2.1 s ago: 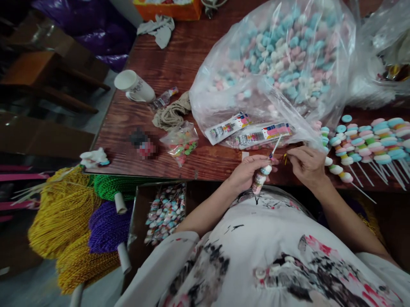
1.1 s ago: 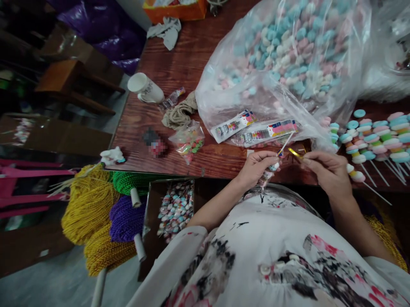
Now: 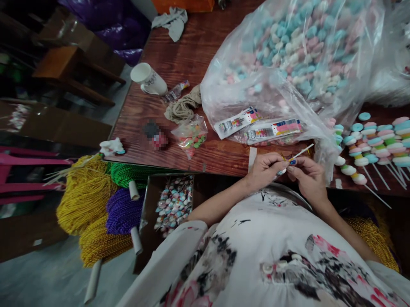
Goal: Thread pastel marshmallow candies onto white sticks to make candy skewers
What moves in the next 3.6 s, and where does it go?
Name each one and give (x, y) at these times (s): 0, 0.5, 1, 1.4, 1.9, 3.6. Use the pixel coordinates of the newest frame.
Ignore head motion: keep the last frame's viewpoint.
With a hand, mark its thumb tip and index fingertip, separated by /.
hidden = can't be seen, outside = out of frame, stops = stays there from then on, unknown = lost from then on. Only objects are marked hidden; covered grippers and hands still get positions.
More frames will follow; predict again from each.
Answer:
wrapped marshmallow skewer: (284, 169) (266, 196) (262, 199) (269, 181) (288, 142) (258, 165)
gold twist tie: (290, 160) (287, 190) (284, 211) (281, 196) hidden hidden
left hand: (291, 164)/(287, 170) (287, 201)/(283, 199) (280, 217)/(281, 205) (271, 171)/(268, 161) (277, 139)/(278, 122) unknown
right hand: (290, 167)/(292, 163) (299, 198)/(286, 200) (286, 207)/(281, 206) (288, 193)/(281, 195) (279, 158)/(277, 159) (262, 161)/(264, 166)

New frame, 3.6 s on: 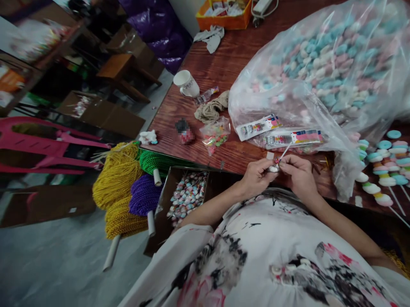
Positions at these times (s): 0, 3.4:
pastel marshmallow skewer with white stick: (372, 189) (353, 171)
clear printed candy wrapper: (293, 138) (303, 135)
right hand: (280, 165)/(281, 169) (369, 172)/(368, 175)

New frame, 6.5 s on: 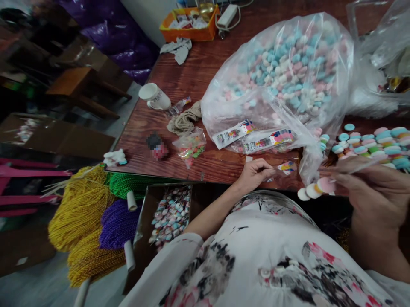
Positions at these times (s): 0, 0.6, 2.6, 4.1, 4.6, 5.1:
pastel marshmallow skewer with white stick: (311, 168) (300, 191) (301, 172) (281, 174) (276, 172) (280, 166)
clear printed candy wrapper: (284, 169) (285, 164) (281, 175) (276, 178) (272, 175) (273, 171)
left hand: (277, 171)/(273, 173) (279, 168)/(270, 170) (276, 179)/(269, 177) (291, 195)/(286, 173) (290, 186)/(286, 148) (284, 189)/(279, 180)

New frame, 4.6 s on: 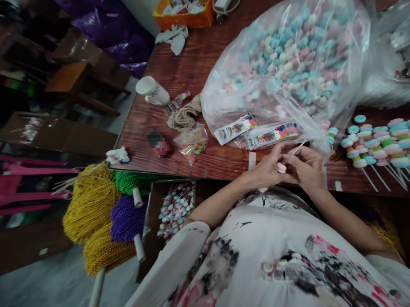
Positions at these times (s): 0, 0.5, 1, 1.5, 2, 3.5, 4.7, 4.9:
left hand: (296, 183)/(292, 143) (290, 186)/(284, 176) (291, 185)/(281, 175) (292, 190)/(279, 181) (292, 184)/(282, 175) (292, 181)/(284, 171) (290, 184)/(277, 175) (290, 182)/(276, 175)
right hand: (285, 156)/(288, 158) (307, 147)/(313, 146) (304, 156)/(310, 157) (293, 157)/(298, 157) (299, 154)/(304, 157) (296, 156)/(300, 157) (303, 169)/(308, 170) (298, 170)/(302, 171)

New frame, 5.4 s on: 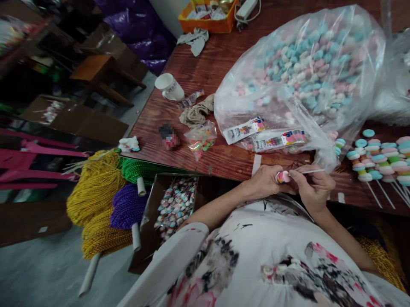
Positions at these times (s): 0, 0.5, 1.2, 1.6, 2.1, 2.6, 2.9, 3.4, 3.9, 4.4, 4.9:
pastel marshmallow skewer with white stick: (283, 177) (284, 182) (282, 178) (293, 151) (271, 148) (269, 146) (268, 149) (262, 137) (268, 134) (291, 164) (291, 164)
clear printed candy wrapper: (281, 177) (281, 183) (280, 179) (291, 150) (265, 137) (264, 135) (265, 139) (258, 131) (266, 128) (295, 158) (295, 159)
left hand: (295, 192)/(281, 183) (290, 211)/(277, 194) (294, 199)/(283, 187) (295, 162)/(298, 152) (274, 112)/(273, 129) (274, 124)/(265, 138) (270, 121)/(263, 138) (288, 137)/(273, 143) (284, 149)/(280, 161) (295, 182)/(280, 192) (279, 175)/(283, 174)
right hand: (292, 173)/(296, 174) (293, 167)/(296, 166) (307, 172)/(310, 161) (299, 165)/(294, 167) (285, 167)/(281, 164) (282, 164)/(279, 169) (275, 166)/(270, 171) (275, 160)/(274, 169) (278, 162)/(274, 166) (289, 169)/(282, 173) (288, 175)/(280, 178)

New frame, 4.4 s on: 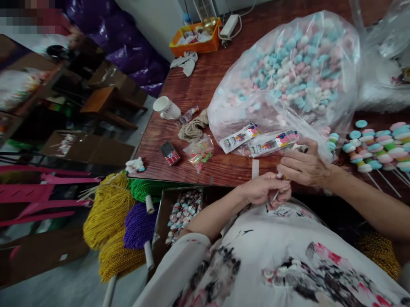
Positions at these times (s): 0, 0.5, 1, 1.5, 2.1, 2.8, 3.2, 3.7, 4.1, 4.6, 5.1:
pastel marshmallow skewer with white stick: (286, 165) (287, 164) (288, 164) (288, 164) (281, 150) (290, 147) (288, 148) (286, 149) (294, 158) stops
clear printed candy wrapper: (290, 159) (291, 159) (291, 160) (292, 161) (284, 146) (292, 143) (290, 144) (289, 144) (297, 153) stops
gold twist tie: hidden hidden hidden hidden hidden (305, 165) (299, 163) (287, 165) (285, 175) (277, 164) (275, 163)
left hand: (291, 183)/(279, 194) (278, 176)/(283, 175) (289, 179)/(281, 186) (275, 175)/(274, 182) (274, 167)/(273, 172) (286, 167)/(288, 168) (284, 164)/(285, 171) (278, 167)/(279, 174) (282, 174)/(282, 181) (284, 171)/(284, 180) (280, 169)/(276, 181)
right hand: (286, 170)/(281, 174) (287, 176)/(280, 179) (293, 173)/(285, 173) (344, 157)/(340, 155) (312, 166)/(313, 165) (309, 160)/(299, 157) (303, 163)/(298, 155) (289, 162)/(283, 161) (288, 167)/(289, 167) (289, 175)/(280, 170) (286, 174)/(289, 164)

